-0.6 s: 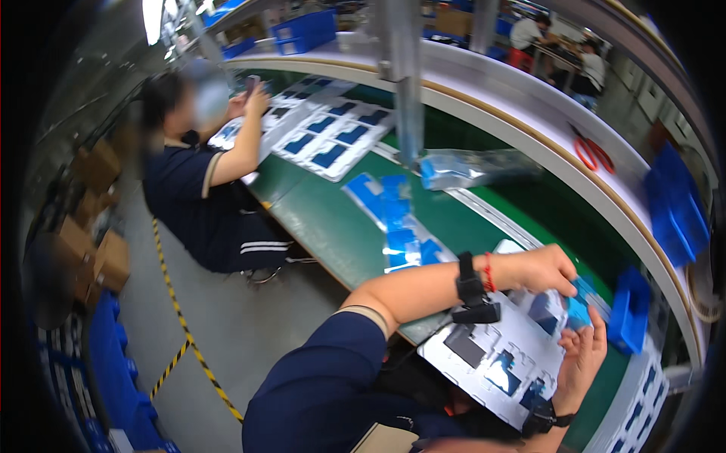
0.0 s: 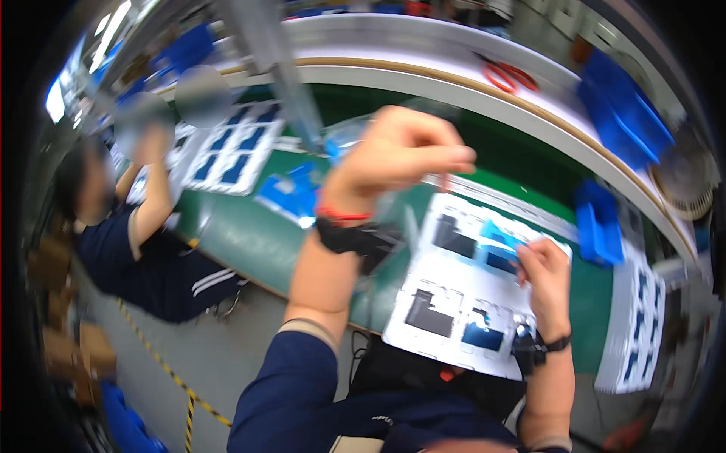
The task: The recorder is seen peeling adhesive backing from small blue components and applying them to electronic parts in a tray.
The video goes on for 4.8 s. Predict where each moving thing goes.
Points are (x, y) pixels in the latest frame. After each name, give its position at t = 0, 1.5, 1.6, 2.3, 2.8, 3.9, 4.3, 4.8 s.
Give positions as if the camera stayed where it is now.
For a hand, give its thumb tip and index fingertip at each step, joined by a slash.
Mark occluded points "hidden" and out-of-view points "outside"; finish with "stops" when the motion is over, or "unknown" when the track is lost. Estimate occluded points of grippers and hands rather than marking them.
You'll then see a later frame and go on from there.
blue adhesive film piece: (499, 239) (461, 243) (462, 243) (460, 243) (459, 244) (462, 243) (459, 257) (461, 242)
clear plastic backing strip: (417, 210) (374, 327) stops
left hand: (467, 160)/(461, 169) (268, 411)/(270, 376) (268, 412)/(271, 379) (280, 408)/(281, 377) (284, 413)/(284, 387) (289, 411)/(288, 394) (292, 413)/(290, 396) (303, 413)/(300, 401)
right hand: (519, 250)/(525, 255) (478, 247)/(480, 254) (479, 248)/(481, 254) (477, 249)/(479, 255) (475, 252)/(481, 256) (478, 257)/(482, 252) (470, 261)/(474, 261) (480, 246)/(482, 252)

